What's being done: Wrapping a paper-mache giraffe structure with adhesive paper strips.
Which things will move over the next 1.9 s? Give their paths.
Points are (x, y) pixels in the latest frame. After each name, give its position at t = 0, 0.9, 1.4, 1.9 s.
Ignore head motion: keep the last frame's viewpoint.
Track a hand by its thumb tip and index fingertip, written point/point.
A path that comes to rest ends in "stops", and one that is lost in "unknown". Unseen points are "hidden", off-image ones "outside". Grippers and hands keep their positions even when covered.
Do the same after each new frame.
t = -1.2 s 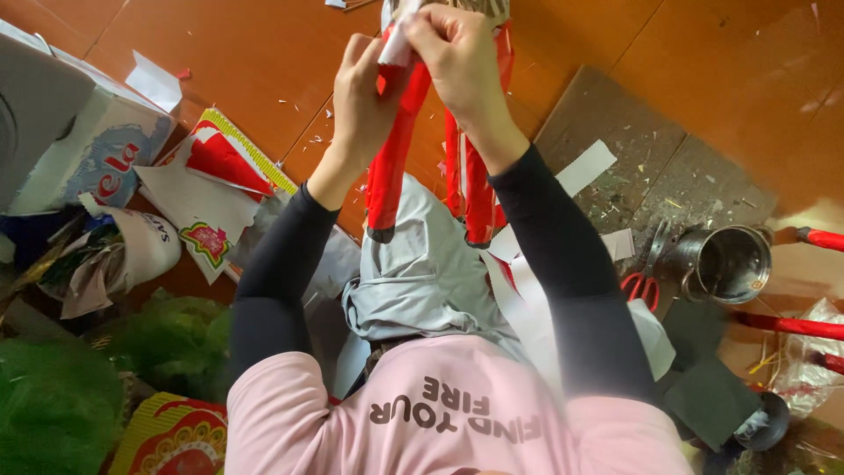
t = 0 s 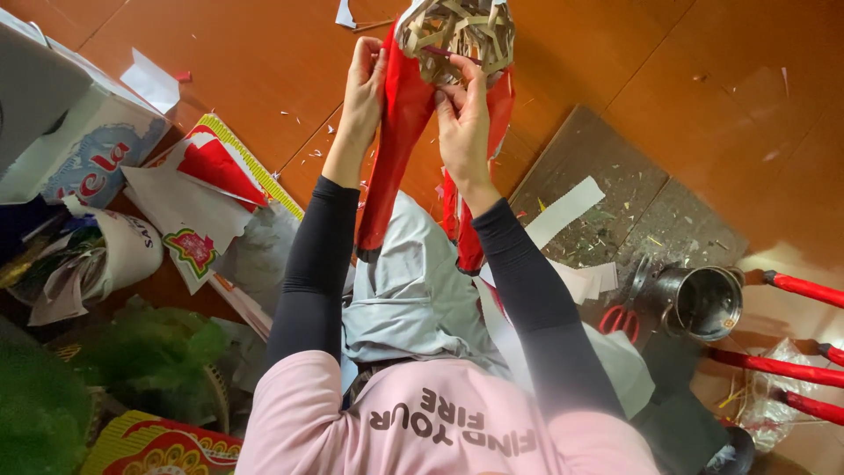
woven giraffe structure with red legs: (438, 99) (450, 113) (443, 127) (432, 142)
white adhesive paper strip: (405, 21) (420, 26) (405, 52) hidden
left hand: (383, 48)/(389, 52) (399, 59)/(409, 71) (356, 157)/(376, 133) (394, 279)/(377, 221)
right hand: (438, 92)/(452, 56) (449, 117)/(466, 77) (437, 127)/(449, 87) (454, 277)/(490, 222)

